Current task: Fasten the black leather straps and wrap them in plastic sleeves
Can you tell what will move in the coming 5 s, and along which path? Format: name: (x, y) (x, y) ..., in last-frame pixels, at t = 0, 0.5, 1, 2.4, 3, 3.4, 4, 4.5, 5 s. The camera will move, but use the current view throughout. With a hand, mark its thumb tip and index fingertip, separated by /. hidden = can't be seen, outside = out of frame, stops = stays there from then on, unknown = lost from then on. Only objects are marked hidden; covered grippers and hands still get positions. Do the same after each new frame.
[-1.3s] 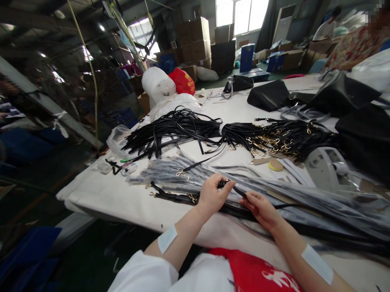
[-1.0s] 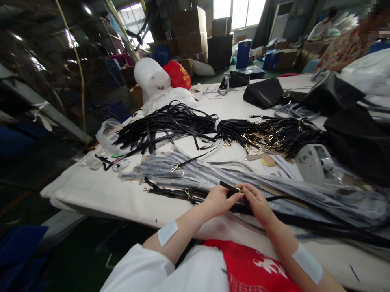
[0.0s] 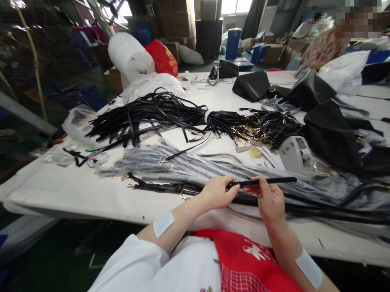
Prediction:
black leather strap with gold clasps: (245, 183) (245, 185) (245, 185) (245, 185) (245, 190) (247, 193) (246, 191) (244, 193) (249, 195)
left hand: (237, 186)/(234, 191) (236, 185)/(234, 191) (236, 185)/(233, 189) (250, 194)/(243, 187) (245, 188)/(246, 186) (243, 179)/(247, 177) (245, 205)/(245, 186) (237, 200)/(234, 194) (250, 203)/(244, 195)
right hand: (261, 178)/(253, 179) (265, 178)/(257, 180) (257, 184)/(251, 185) (255, 184)/(253, 189) (246, 197)/(244, 190) (249, 193)/(253, 194) (250, 197)/(242, 196) (254, 192)/(254, 202) (254, 194)/(262, 209)

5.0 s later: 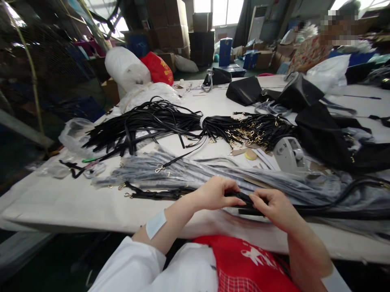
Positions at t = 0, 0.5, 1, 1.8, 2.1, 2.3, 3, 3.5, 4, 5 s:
black leather strap with gold clasps: (245, 198) (246, 202) (244, 202) (238, 197) (232, 202) (234, 200) (228, 202) hidden hidden hidden
long black leather strap with gold clasp: hidden hidden hidden hidden hidden hidden hidden (225, 138) (225, 150) (252, 178)
left hand: (245, 206)/(239, 198) (246, 210)/(244, 201) (251, 212)/(249, 205) (235, 200)/(230, 199) (236, 209)/(231, 209) (223, 200)/(222, 202) (215, 184)/(213, 172) (214, 184)/(212, 173) (212, 178)/(212, 165) (176, 173)/(169, 183)
right hand: (249, 196)/(257, 211) (250, 199)/(263, 213) (247, 202)/(257, 216) (255, 196)/(256, 212) (242, 202)/(254, 217) (241, 210)/(244, 210) (249, 181)/(248, 183) (229, 148)/(231, 147) (231, 155)/(230, 160) outside

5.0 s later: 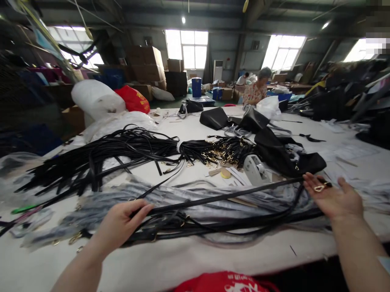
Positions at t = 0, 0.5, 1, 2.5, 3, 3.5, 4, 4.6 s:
long black leather strap with gold clasp: (225, 196) (242, 205) (217, 223) (229, 211) (230, 212) (231, 212) (226, 213) (229, 212)
handful of short black buckle straps: hidden hidden hidden hidden hidden (202, 159) (187, 175) (189, 175)
left hand: (151, 206)/(142, 220) (188, 224)/(179, 234) (214, 228)/(210, 231) (213, 175)/(210, 172) unknown
right hand: (338, 178)/(322, 180) (297, 170)/(305, 166) (218, 213)/(216, 210) (199, 234)/(198, 235) unknown

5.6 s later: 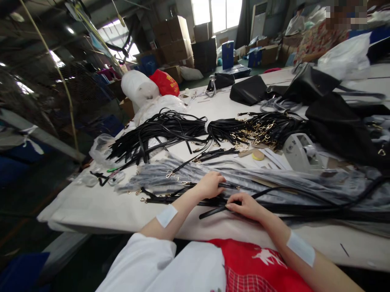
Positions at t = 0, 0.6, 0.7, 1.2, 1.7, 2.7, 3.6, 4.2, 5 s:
long black leather strap with gold clasp: (257, 196) (242, 179) (240, 179) (240, 182) (247, 187) (277, 187) (278, 187) (273, 195) (266, 191)
short black buckle strap: (198, 187) (219, 176) (218, 176) (220, 173) (234, 181) (250, 189) stops
left hand: (225, 189)/(226, 185) (226, 173)/(229, 175) (225, 171)/(228, 174) (225, 169)/(227, 175) (243, 184)/(241, 190) (253, 191)/(251, 199) (252, 189)/(247, 196) (251, 189)/(249, 195) (260, 196)/(253, 193)
right hand: (227, 206)/(228, 210) (248, 181)/(245, 187) (247, 181)/(244, 188) (245, 185)/(242, 188) (246, 184)/(243, 188) (269, 184)/(264, 185) (276, 183)/(269, 182) (265, 194)/(257, 191) (265, 189)/(265, 196)

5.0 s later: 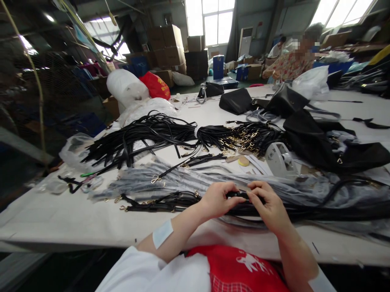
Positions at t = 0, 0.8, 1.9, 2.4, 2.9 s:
short black buckle strap: (234, 195) (237, 195) (237, 194) (231, 187) (231, 194)
left hand: (245, 201)/(238, 198) (250, 205)/(244, 199) (243, 190)/(232, 197) (241, 183)/(228, 192) unknown
right hand: (249, 193)/(249, 200) (254, 196)/(254, 202) (249, 200)/(247, 196) (244, 201)/(244, 201) (243, 207)/(243, 205)

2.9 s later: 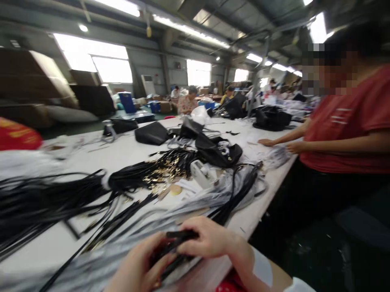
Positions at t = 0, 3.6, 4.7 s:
long black leather strap with gold clasp: (180, 236) (185, 233) (174, 245)
short black buckle strap: (161, 247) (174, 237) (137, 261)
right hand: (177, 253)/(179, 249) (187, 229)/(193, 241) (194, 250)/(196, 243)

